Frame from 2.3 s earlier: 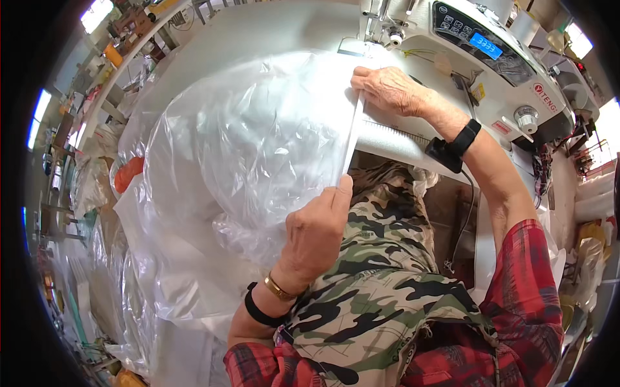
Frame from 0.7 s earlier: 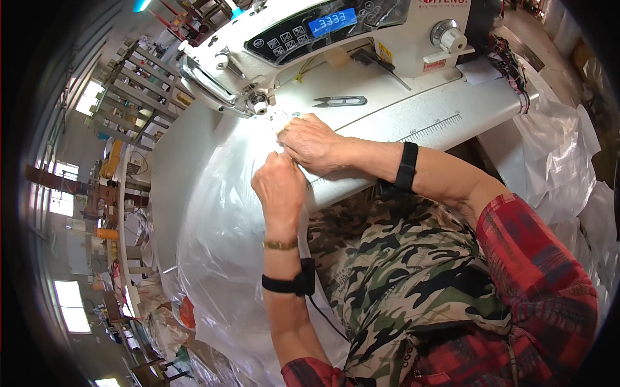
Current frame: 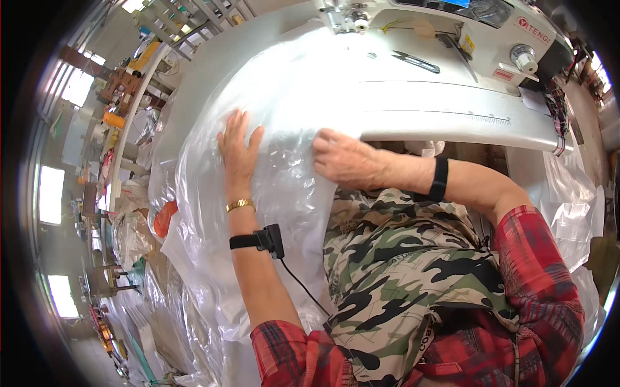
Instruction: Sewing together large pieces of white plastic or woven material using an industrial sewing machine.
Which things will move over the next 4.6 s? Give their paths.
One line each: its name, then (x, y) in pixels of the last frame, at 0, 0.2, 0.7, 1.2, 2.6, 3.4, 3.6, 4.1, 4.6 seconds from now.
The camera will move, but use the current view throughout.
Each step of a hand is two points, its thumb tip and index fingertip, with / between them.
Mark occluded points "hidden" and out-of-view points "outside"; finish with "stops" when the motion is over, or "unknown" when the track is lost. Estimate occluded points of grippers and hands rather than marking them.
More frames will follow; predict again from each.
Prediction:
white woven sheet with clear plastic liner: (266, 164) (261, 171) (281, 182) (279, 186) (300, 180) (289, 191) (289, 188) (268, 155) (284, 157)
left hand: (262, 129)/(244, 114) (270, 124)/(253, 114) (277, 119)/(258, 105) (333, 233)/(334, 224) (371, 210)/(362, 199) (363, 209)/(365, 208) (359, 214)/(362, 215) (332, 224)/(335, 225) (349, 225)/(349, 213)
right hand: (329, 166)/(331, 162) (339, 195)/(346, 194) (395, 200)/(397, 196) (350, 152)/(347, 148) (389, 242)/(393, 236) (377, 254)/(371, 247) (377, 256)/(372, 251) (297, 225)/(295, 223) (352, 122)/(357, 109)

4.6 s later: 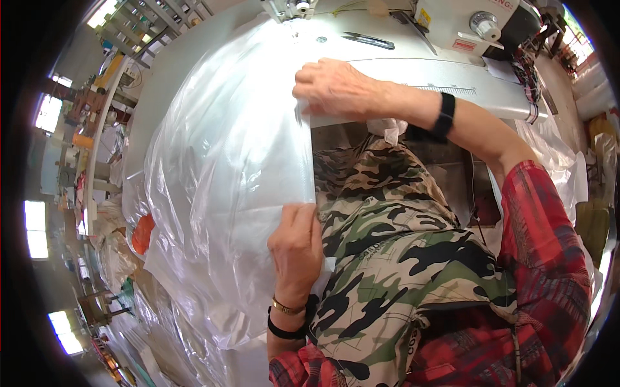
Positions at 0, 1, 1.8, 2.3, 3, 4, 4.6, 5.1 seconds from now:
white woven sheet with clear plastic liner: (237, 155) (236, 93) (237, 131) (236, 155) (250, 156) (243, 171) (243, 182) (234, 173)
left hand: (312, 217)/(311, 204) (290, 114)/(292, 119) (292, 170)/(273, 154) (259, 187)/(255, 197) (311, 193)/(304, 187) (332, 203)/(327, 201) (330, 205)/(327, 203) (320, 225)/(320, 190)
right hand: (305, 110)/(310, 96) (292, 100)/(293, 72) (314, 120)/(309, 108) (308, 165)/(299, 150) (321, 253)/(332, 243) (347, 276)/(357, 267) (357, 273)/(358, 263) (310, 211)/(306, 207)

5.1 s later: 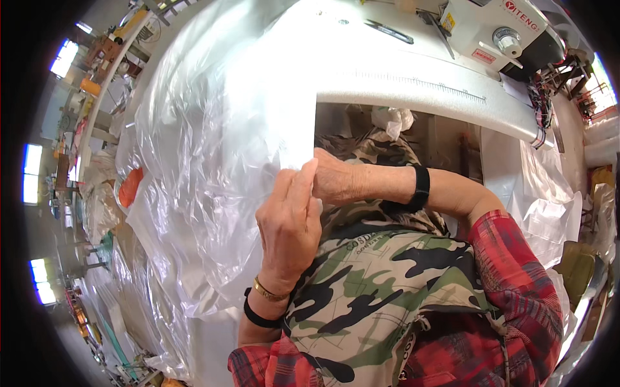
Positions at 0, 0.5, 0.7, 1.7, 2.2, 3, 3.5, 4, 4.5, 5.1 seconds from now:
white woven sheet with clear plastic liner: (231, 131) (235, 118) (244, 100) (234, 64) (230, 79) (215, 125) (239, 108) (245, 111) (239, 112) (237, 112)
left hand: (306, 196)/(312, 160) (316, 188)/(316, 165) (335, 189)/(338, 176) (307, 66)/(305, 68) (274, 133)/(247, 98) (133, 157)/(125, 141) (274, 133)/(267, 125) (293, 128)/(294, 125) (316, 148)/(319, 150) (300, 150)/(297, 155)
right hand: (298, 185)/(296, 180) (330, 67)/(334, 62) (322, 52)/(323, 38) (311, 70)/(309, 48) (328, 47)/(321, 36) (305, 116)/(298, 83) (345, 198)/(347, 182) (374, 146)/(378, 131) (321, 196)/(334, 198) (316, 200)/(331, 195)

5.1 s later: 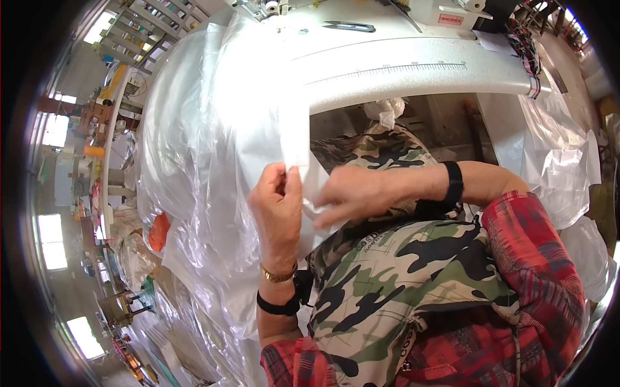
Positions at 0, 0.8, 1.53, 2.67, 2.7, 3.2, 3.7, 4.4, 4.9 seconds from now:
white woven sheet with clear plastic liner: (228, 150) (221, 143) (230, 116) (219, 119) (217, 120) (212, 114) (208, 111) (210, 96) (219, 107)
left hand: (294, 169)/(293, 174) (301, 180)/(300, 174) (301, 165)/(305, 149) (249, 190)/(242, 175) (233, 195)/(225, 182) (245, 188)/(246, 176) (263, 103)/(260, 101) (242, 85)/(239, 95) (241, 151)/(252, 152)
right hand: (321, 211)/(336, 201) (318, 139)/(318, 135) (283, 80)/(289, 62) (288, 91)/(301, 83) (291, 93)/(304, 84) (313, 100)/(322, 88) (312, 100)/(312, 88) (305, 94)/(305, 74) (303, 90)/(306, 73)

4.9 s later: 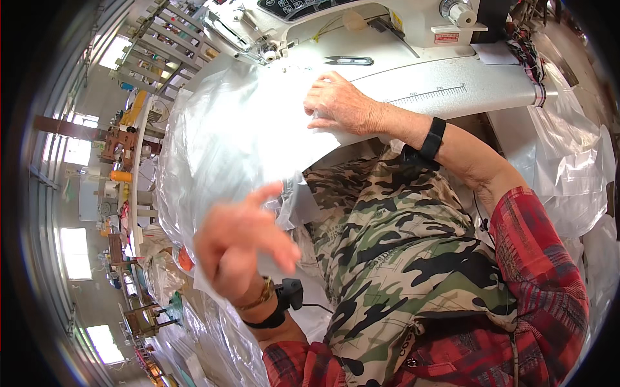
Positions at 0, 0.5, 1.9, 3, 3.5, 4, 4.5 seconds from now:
white woven sheet with clear plastic liner: (237, 150) (223, 159) (222, 166) (233, 159) (231, 151) (231, 156) (232, 157)
left hand: (252, 212)/(261, 210) (285, 139)/(276, 117) (278, 110)/(276, 106) (303, 121)/(304, 118) (309, 121)/(307, 117) (308, 130)/(307, 126) (314, 137)/(313, 120)
right hand: (312, 129)/(313, 112) (304, 121)/(291, 114) (300, 117)/(303, 101) (324, 128)/(327, 116) (321, 138)/(329, 155) (334, 151)/(337, 142) (336, 153)/(340, 139)

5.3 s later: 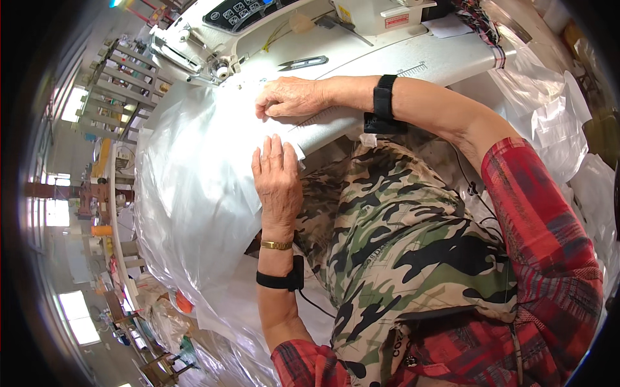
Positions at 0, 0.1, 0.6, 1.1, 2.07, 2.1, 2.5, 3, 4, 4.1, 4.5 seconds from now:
white woven sheet with clear plastic liner: (201, 184) (200, 183) (190, 173) (183, 182) (178, 182) (178, 182) (176, 184) (177, 188) (176, 177) (176, 177) (171, 181)
left hand: (290, 160)/(285, 141) (283, 162)/(282, 146) (260, 161)/(263, 147) (247, 113)/(247, 108) (239, 105)/(244, 108) (239, 106)/(244, 108) (242, 117)/(240, 118) (247, 111)/(236, 119) (241, 118)/(242, 118) (240, 116)/(241, 118) (240, 110)/(242, 110)
right hand: (268, 118)/(264, 117) (265, 117)/(259, 114) (264, 128)/(259, 113) (259, 114)/(253, 107) (250, 109)/(252, 106) (250, 109)/(251, 105) (248, 104)/(254, 104) (256, 103)/(261, 99) (267, 103)/(267, 101) stops

